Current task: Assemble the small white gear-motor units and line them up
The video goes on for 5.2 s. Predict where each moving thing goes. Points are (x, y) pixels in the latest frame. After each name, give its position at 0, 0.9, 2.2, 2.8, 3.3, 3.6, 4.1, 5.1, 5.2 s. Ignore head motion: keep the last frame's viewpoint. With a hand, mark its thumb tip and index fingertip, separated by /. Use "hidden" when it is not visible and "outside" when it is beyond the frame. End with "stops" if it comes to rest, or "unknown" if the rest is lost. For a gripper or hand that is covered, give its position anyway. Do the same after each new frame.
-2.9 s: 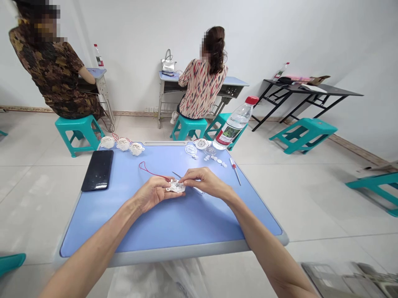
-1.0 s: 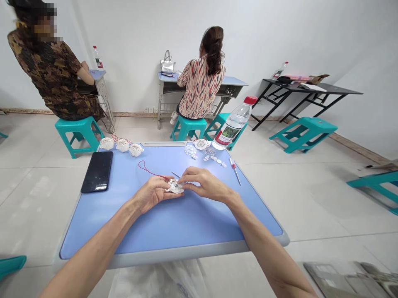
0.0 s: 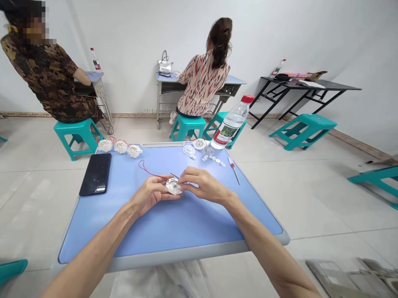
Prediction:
right hand: (181, 187)/(177, 186) (181, 187)/(178, 185) (186, 175)/(183, 176) (195, 156)/(196, 155) (195, 157)/(196, 156) (195, 158)/(194, 157) (193, 163)/(190, 159) (177, 184)/(174, 185) (177, 185)/(173, 185)

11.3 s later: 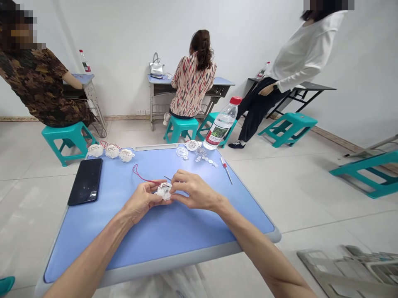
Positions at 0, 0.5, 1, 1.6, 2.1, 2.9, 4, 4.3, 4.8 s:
right hand: (172, 195)/(172, 196) (171, 195)/(170, 195) (169, 197)/(169, 195) (192, 154)/(189, 155) (189, 158)/(185, 159) (188, 160)/(184, 159) (185, 164)/(180, 165) (184, 164)/(178, 163) (179, 174)/(176, 174)

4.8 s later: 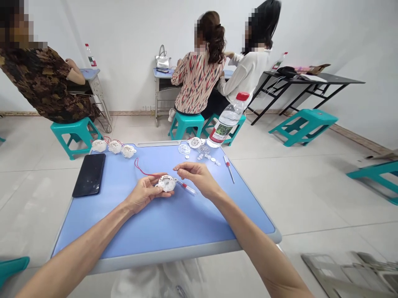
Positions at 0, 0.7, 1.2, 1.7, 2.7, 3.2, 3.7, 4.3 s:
right hand: (177, 171)/(175, 171) (175, 173)/(175, 174) (176, 174)/(174, 169) (172, 178)/(170, 177) (170, 180)/(169, 179) (170, 182)/(167, 180) (170, 184)/(169, 182) (170, 184)/(169, 184)

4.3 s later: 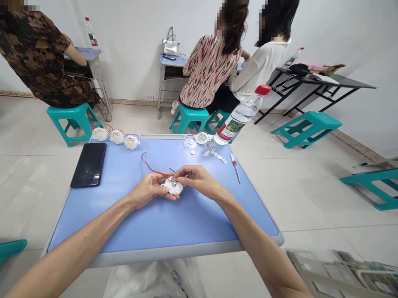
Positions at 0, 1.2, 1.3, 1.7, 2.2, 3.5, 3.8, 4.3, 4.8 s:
white round gear-motor unit with red cord: (174, 186) (174, 189) (175, 189) (175, 192) (175, 188) (175, 190) (175, 189) (177, 191) (177, 195)
left hand: (174, 191)/(179, 177) (174, 194)/(181, 181) (174, 195)/(181, 182) (175, 196)/(182, 185) (173, 193)/(179, 179) (176, 192)/(181, 181) (174, 190)/(179, 180) (174, 192)/(181, 181) (175, 193)/(184, 187)
right hand: (176, 180)/(175, 179) (174, 182)/(175, 182) (174, 183)/(175, 183) (172, 185)/(175, 184) (181, 179)/(179, 176) (178, 185)/(174, 184) (178, 184)/(174, 183) (182, 184)/(177, 184) (180, 189)/(171, 188)

